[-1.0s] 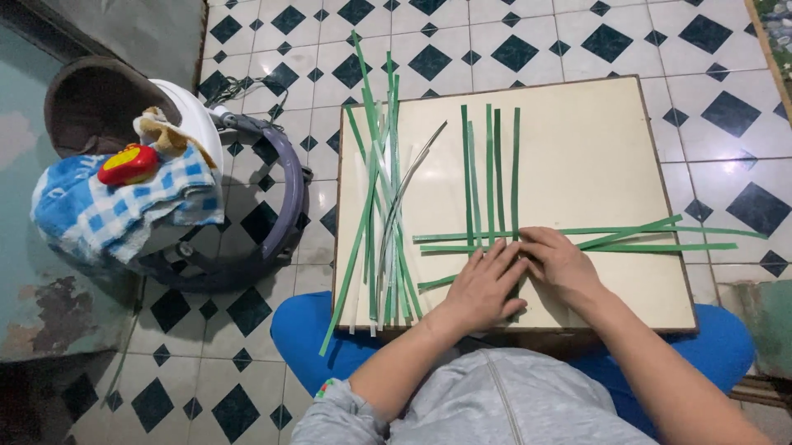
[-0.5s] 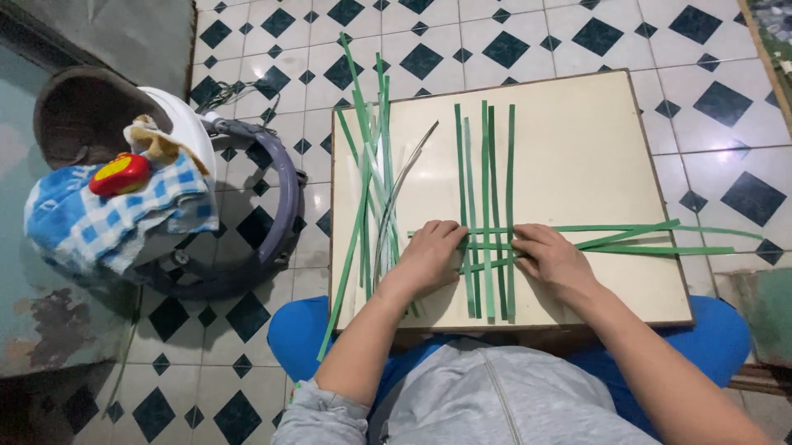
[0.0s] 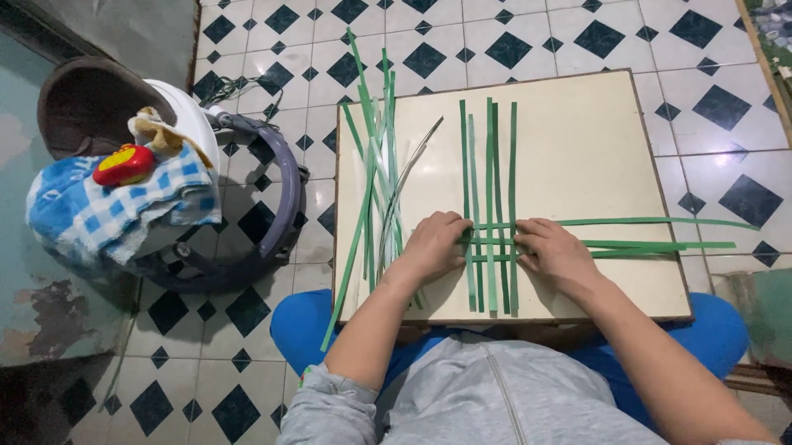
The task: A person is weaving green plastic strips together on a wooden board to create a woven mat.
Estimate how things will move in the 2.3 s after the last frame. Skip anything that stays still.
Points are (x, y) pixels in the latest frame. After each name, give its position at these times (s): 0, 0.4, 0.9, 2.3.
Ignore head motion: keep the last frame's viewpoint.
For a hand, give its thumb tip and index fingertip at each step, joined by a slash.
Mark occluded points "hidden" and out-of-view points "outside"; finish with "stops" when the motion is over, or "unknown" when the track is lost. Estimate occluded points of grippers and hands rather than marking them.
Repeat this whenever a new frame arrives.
green plastic strip: (467, 205) (463, 207) (458, 210) (446, 205)
left hand: (460, 262)/(470, 225) (464, 257)/(470, 229) (469, 265)/(478, 228) (526, 276)/(512, 256)
right hand: (521, 256)/(516, 240) (522, 254)/(518, 239) (522, 252)/(516, 238) (434, 204)/(427, 177)

